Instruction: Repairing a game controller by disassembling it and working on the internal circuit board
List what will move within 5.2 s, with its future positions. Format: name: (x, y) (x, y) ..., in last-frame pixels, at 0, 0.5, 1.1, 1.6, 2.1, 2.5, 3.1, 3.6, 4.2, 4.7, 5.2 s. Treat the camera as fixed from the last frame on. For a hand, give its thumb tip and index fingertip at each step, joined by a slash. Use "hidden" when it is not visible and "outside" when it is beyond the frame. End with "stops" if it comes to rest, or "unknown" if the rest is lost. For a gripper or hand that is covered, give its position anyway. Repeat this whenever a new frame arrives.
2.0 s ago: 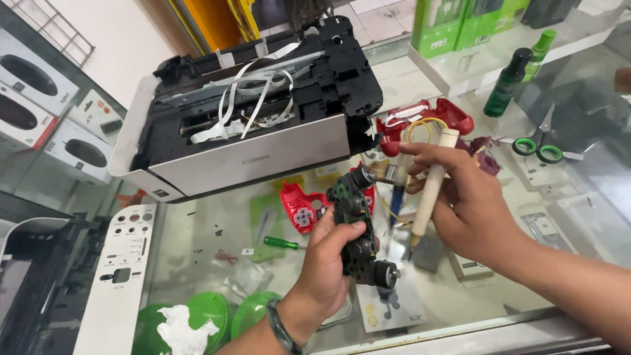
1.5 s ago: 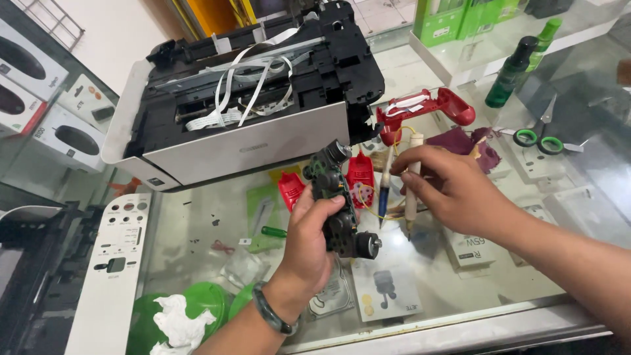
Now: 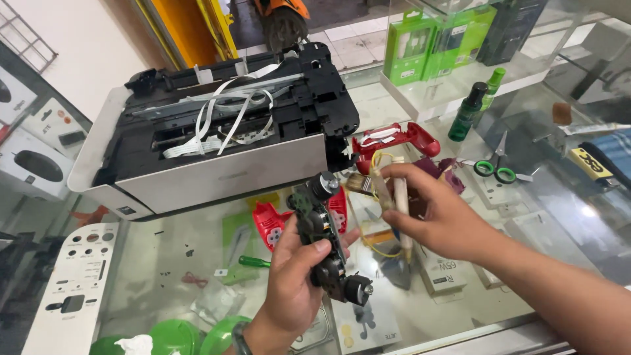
cream tube probe with yellow wire: (402, 207) (414, 202) (411, 204) (398, 184) (399, 201) (420, 208) (410, 199) (412, 195) (405, 191) (410, 192) (431, 169)
blue-tipped pen probe with yellow wire: (384, 192) (389, 188) (397, 183) (413, 208) (416, 218) (430, 201) (423, 203) (431, 196) (420, 205) (425, 206) (442, 193)
left hand: (324, 241)/(326, 229) (319, 246)/(323, 224) (327, 244)/(326, 227) (326, 241)/(324, 228) (326, 242)/(326, 226) (324, 241)/(326, 226) (317, 235)/(319, 221) (318, 236)/(319, 222) (319, 236)/(321, 217) stops
right hand: (385, 215)/(379, 178) (390, 222)/(400, 217) (408, 181)/(400, 174) (405, 175)/(402, 132) (400, 222)/(386, 198) (413, 211)/(387, 186) (410, 176)/(393, 196) (407, 184)/(406, 187) (388, 205)/(400, 202) (395, 211)/(402, 215) (414, 178)/(412, 190)

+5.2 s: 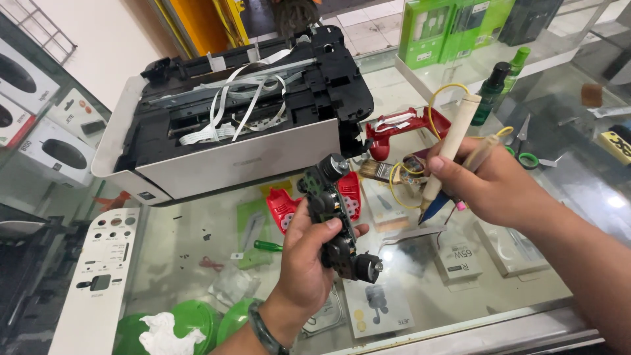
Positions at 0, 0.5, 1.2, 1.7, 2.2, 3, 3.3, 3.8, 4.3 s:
black and green controller circuit board assembly: (334, 220) (340, 222) (353, 231) (354, 230) (352, 227) (353, 226) (353, 226) (355, 228) (362, 230)
cream tube probe with yellow wire: (450, 153) (479, 158) (472, 190) (470, 185) (467, 184) (480, 195) (477, 193) (465, 180) (454, 172)
blue-tipped pen probe with yellow wire: (461, 177) (470, 191) (455, 214) (456, 210) (454, 208) (460, 216) (460, 215) (456, 204) (460, 197)
left hand: (335, 222)/(335, 202) (341, 225)/(340, 210) (352, 228)/(355, 202) (352, 228)/(357, 203) (341, 228)/(354, 197) (346, 231)/(354, 202) (346, 232)/(354, 200) (347, 232)/(357, 202) (356, 233)/(366, 204)
right hand: (431, 163)/(429, 175) (461, 164)/(435, 176) (457, 203)/(424, 187) (452, 197)/(418, 185) (445, 195)/(417, 183) (459, 212)/(426, 202) (457, 209)/(424, 200) (446, 194)/(418, 184) (438, 179)/(417, 187)

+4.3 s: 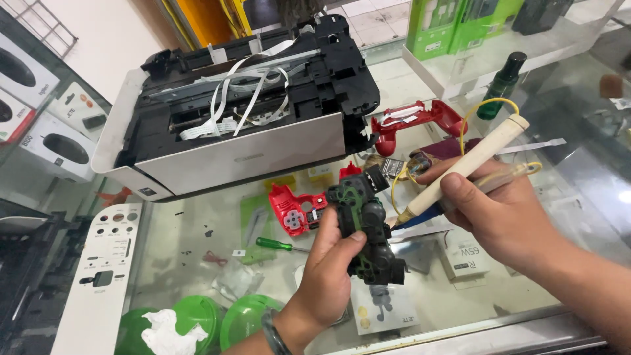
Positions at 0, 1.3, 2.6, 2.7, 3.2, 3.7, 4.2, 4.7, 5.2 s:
cream tube probe with yellow wire: (463, 168) (501, 160) (497, 170) (492, 169) (488, 170) (498, 167) (508, 180) (509, 180) (513, 184)
blue-tipped pen probe with yellow wire: (468, 194) (486, 186) (494, 197) (492, 195) (488, 196) (490, 197) (493, 208) (494, 209) (498, 211)
left hand: (359, 231)/(369, 201) (365, 230)/(369, 203) (354, 223)/(358, 198) (355, 223)/(359, 196) (356, 225)/(360, 197) (357, 224)/(362, 200) (361, 230)/(365, 200) (365, 233)/(369, 205) (371, 238)/(376, 206)
right hand: (446, 176)/(423, 184) (478, 163)/(449, 172) (459, 189)/(449, 178) (460, 186)/(450, 175) (458, 186)/(449, 177) (468, 182)/(461, 174) (465, 194)/(458, 188) (463, 193)/(458, 189) (463, 197)/(462, 192)

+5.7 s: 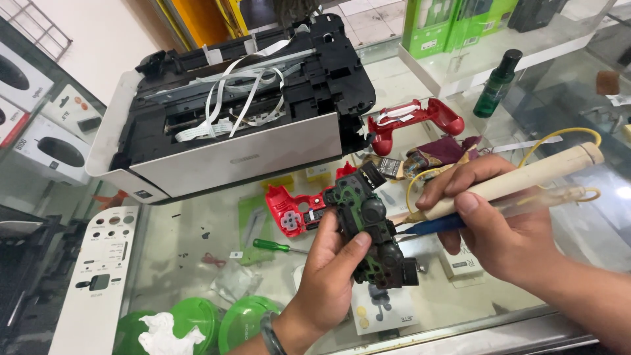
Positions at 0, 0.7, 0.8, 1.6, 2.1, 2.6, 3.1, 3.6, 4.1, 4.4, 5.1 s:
cream tube probe with yellow wire: (506, 184) (514, 194) (513, 196) (509, 220) (518, 207) (518, 198) (517, 193) (509, 191) (512, 192) (511, 185) (498, 178)
blue-tipped pen probe with yellow wire: (491, 212) (495, 220) (495, 220) (494, 233) (502, 229) (503, 220) (502, 217) (496, 214) (498, 216) (497, 211) (491, 203)
right hand: (466, 198)/(455, 187) (465, 212)/(458, 200) (463, 214)/(457, 201) (444, 226)/(451, 213) (471, 225)/(469, 201) (472, 208)/(475, 196) (482, 194)/(476, 193) (477, 195)/(468, 190) (477, 197)/(468, 193) (477, 196)/(468, 188) (475, 191)/(478, 135)

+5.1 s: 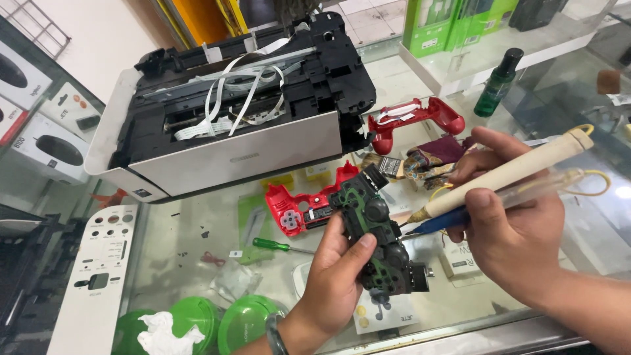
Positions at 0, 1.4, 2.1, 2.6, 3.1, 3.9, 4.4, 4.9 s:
black and green controller circuit board assembly: (377, 233) (365, 227) (342, 210) (358, 221) (357, 220) (332, 205) (339, 208) (315, 195)
cream tube probe with yellow wire: (501, 177) (379, 203) stops
blue-tipped pen probe with yellow wire: (493, 203) (460, 189) (458, 179) (469, 241) (464, 231) (432, 199) hidden hidden
left hand: (370, 236)/(374, 208) (355, 225)/(363, 211) (335, 215)/(340, 196) (349, 227)/(358, 197) (350, 227)/(359, 199) (325, 211)/(327, 188) (334, 215)/(339, 198) (303, 203)/(308, 180)
right hand: (478, 191)/(480, 135) (468, 150)/(433, 183) (448, 190)/(444, 172) (461, 256)/(452, 229) (458, 246)/(446, 218) (410, 179)/(430, 158) (396, 212)/(377, 210) (428, 245)/(413, 229)

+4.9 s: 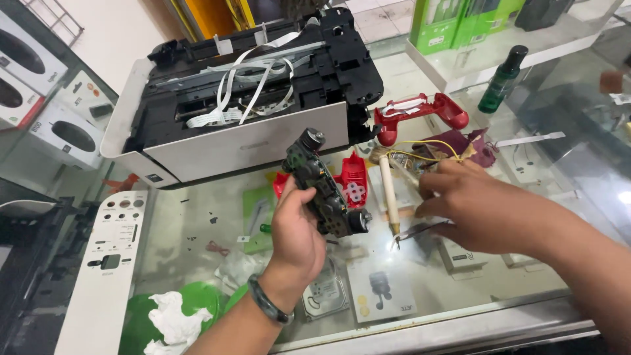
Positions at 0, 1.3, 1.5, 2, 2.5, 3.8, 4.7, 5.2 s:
black and green controller circuit board assembly: (321, 184) (333, 189) (332, 190) (332, 191) (335, 194) (332, 190) (365, 196) (393, 212)
cream tube probe with yellow wire: (389, 195) (389, 195) (389, 195) (389, 195) (396, 202) (524, 117) (530, 151) (530, 151)
metal tweezers: (419, 232) (428, 199) (418, 186) hidden hidden hidden (442, 192) (443, 195)
left hand: (310, 192)/(315, 169) (318, 195)/(302, 179) (322, 196)/(327, 174) (322, 196)/(324, 173) (323, 200)/(325, 186) (322, 199)/(326, 180) (361, 201)/(362, 180) (392, 219)/(392, 198)
right hand: (430, 236)/(416, 220) (437, 202)/(422, 181) (423, 189)/(420, 170) (418, 186)/(403, 183) (417, 220)/(422, 215) (519, 131)/(537, 132) (406, 192)/(399, 197) (402, 214)/(417, 224)

